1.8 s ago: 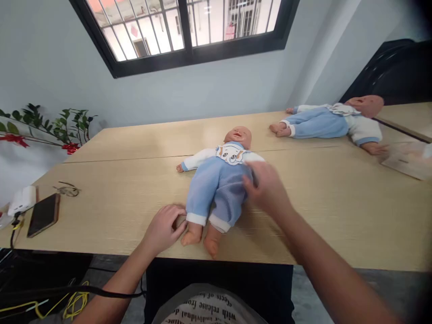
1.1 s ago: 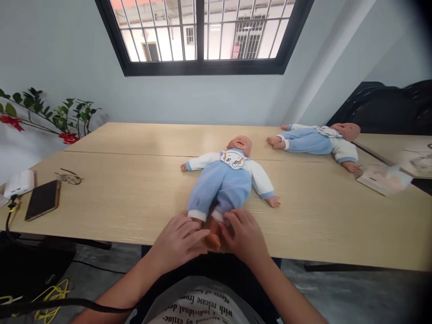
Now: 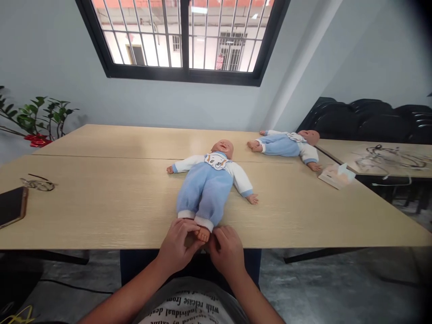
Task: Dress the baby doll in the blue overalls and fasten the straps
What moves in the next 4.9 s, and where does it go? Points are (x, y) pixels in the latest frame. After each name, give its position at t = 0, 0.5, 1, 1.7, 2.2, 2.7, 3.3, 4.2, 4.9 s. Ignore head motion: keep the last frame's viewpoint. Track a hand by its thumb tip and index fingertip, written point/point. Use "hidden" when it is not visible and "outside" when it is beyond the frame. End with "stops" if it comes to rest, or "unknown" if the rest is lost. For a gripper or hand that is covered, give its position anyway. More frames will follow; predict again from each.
left hand: (201, 239)/(199, 231) (176, 230)/(180, 230) (178, 221)/(178, 222) (178, 231)/(179, 233) (186, 170)/(185, 159) (185, 170)/(187, 163) (201, 195)/(211, 191) (205, 167)/(209, 156) (193, 153)/(197, 158)
right hand: (214, 234)/(212, 242) (208, 251)/(202, 241) (184, 237)/(178, 235) (183, 240)/(179, 238) (230, 179)/(240, 168) (241, 171)/(237, 163) (230, 174)/(221, 173) (222, 161)/(219, 152) (228, 161)/(226, 157)

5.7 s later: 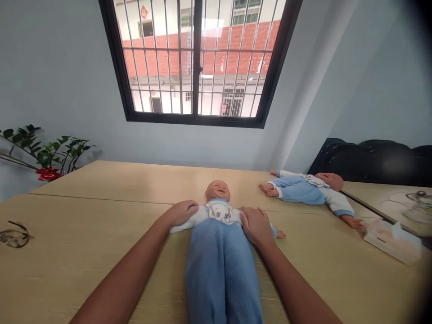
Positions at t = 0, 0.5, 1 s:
baby doll in blue overalls: (219, 230) (219, 230) (216, 223)
left hand: (201, 207)/(201, 209) (248, 286)/(252, 268) (253, 273)/(245, 257)
right hand: (241, 212)/(239, 210) (249, 210)/(247, 211) (263, 209)/(258, 212)

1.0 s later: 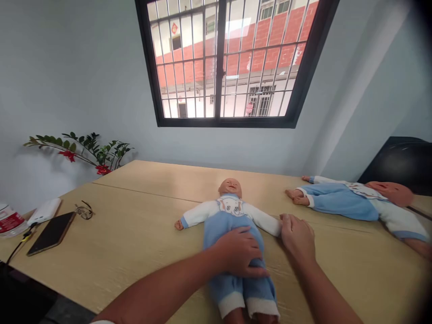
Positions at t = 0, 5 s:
baby doll with white top: (354, 200) (311, 210)
blue overalls with animal bib: (341, 202) (297, 213)
right hand: (285, 216)/(279, 219) (296, 229)/(300, 215)

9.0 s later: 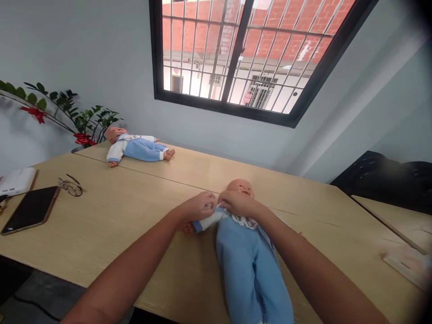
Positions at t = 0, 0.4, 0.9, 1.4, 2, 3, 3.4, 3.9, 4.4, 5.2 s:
baby doll with white top: (243, 238) (248, 238) (246, 239) (247, 243) (251, 244) (248, 244) (246, 239) (248, 239) (240, 232) (236, 222)
blue overalls with animal bib: (248, 265) (253, 264) (249, 270) (248, 276) (249, 274) (243, 268) (244, 262) (247, 260) (242, 250) (249, 246)
left hand: (211, 210)/(213, 211) (222, 218)/(214, 221) (230, 237)/(222, 236) (231, 240)/(221, 244) (229, 234)/(222, 237) unknown
right hand: (222, 205)/(221, 207) (234, 199)/(233, 202) (234, 198)/(233, 200) (230, 201)/(229, 201) (272, 209)/(266, 210) (272, 231)/(273, 233) (275, 227)/(275, 231) (280, 225)/(278, 229) (265, 232)/(263, 216) (274, 227)/(280, 242)

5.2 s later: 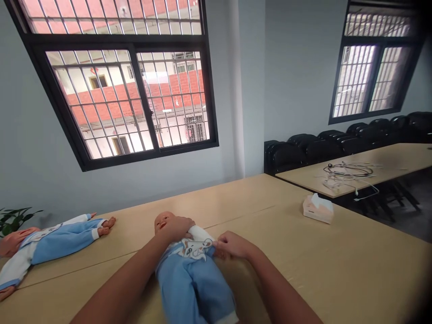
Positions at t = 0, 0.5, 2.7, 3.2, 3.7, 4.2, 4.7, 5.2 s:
blue overalls with animal bib: (194, 283) (199, 277) hidden hidden (202, 218) (184, 270) (178, 259) (184, 254)
left hand: (192, 237)/(194, 231) (194, 231)/(194, 226) (152, 257)/(162, 244) (152, 258)/(163, 244) (151, 262)/(161, 245) (152, 260)/(160, 245) (174, 277)/(178, 270) (169, 271)/(173, 272)
right hand: (212, 244)/(224, 255) (213, 259)/(226, 261) unknown

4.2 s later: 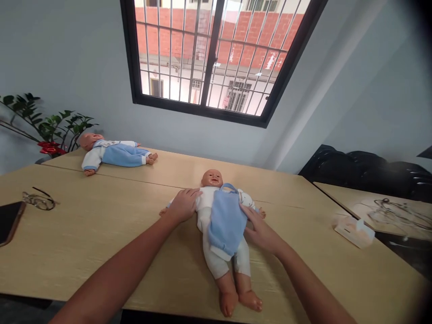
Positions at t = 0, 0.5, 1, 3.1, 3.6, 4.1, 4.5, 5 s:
blue overalls with animal bib: (227, 221) (223, 211) (226, 210) (234, 230) (228, 228) (227, 229) (223, 231) (223, 233)
left hand: (196, 202)/(203, 194) (219, 222)/(221, 218) (214, 216)/(214, 217) (222, 232)/(222, 235) (224, 232)/(223, 235) (218, 220)/(215, 204) (217, 220)/(220, 208) (212, 215)/(216, 211)
right hand: (243, 224)/(238, 204) (236, 209)/(239, 190) (252, 198)/(246, 195) unknown

